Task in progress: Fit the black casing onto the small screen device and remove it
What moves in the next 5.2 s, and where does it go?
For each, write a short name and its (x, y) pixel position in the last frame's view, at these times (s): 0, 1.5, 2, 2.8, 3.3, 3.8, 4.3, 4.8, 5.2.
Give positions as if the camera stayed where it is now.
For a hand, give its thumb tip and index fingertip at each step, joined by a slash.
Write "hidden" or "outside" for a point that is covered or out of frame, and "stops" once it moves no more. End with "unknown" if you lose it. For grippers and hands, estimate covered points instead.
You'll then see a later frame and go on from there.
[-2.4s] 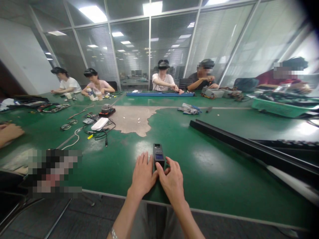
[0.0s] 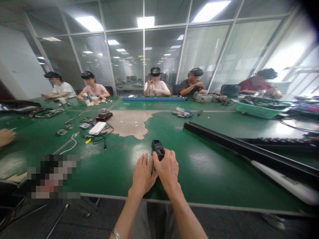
black plastic casing: (158, 150) (171, 156) (171, 156) (172, 155) (164, 150) (161, 151) (160, 151) (159, 155) (159, 157)
right hand: (157, 152)/(162, 151) (190, 167)/(187, 162) (177, 162)/(185, 154) (174, 156)/(178, 154) (165, 150)/(169, 150) (160, 152)/(165, 153) (160, 152)/(165, 152) (158, 157)/(163, 155) (156, 158)/(163, 157)

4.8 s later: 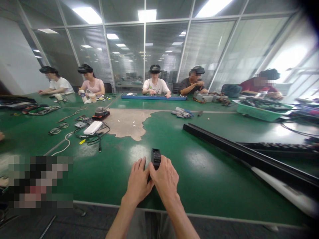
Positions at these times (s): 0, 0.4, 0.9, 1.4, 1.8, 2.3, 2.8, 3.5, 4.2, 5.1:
black plastic casing: (156, 159) (156, 161) (156, 160) (156, 162) (157, 162) (156, 162) (156, 161) (155, 160) (156, 155) (169, 157)
right hand: (154, 162)/(160, 160) (152, 164)/(160, 163) (152, 162)/(162, 154) (152, 165)/(163, 158) (153, 169)/(161, 162) (152, 168)/(159, 165) (151, 166)/(162, 160) (151, 163)/(157, 165) (153, 159)/(158, 160) (167, 160)/(173, 160)

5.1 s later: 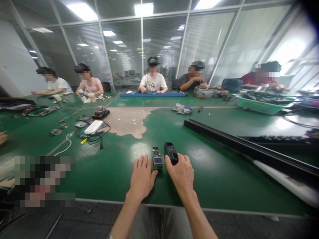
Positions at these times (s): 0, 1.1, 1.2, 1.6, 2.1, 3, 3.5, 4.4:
right hand: (169, 156)/(174, 156) (183, 172)/(181, 165) (184, 173)/(180, 167) (194, 166)/(186, 166) (194, 167)/(193, 180) (174, 166)/(192, 156) (168, 162)/(181, 155) (167, 159)/(173, 156)

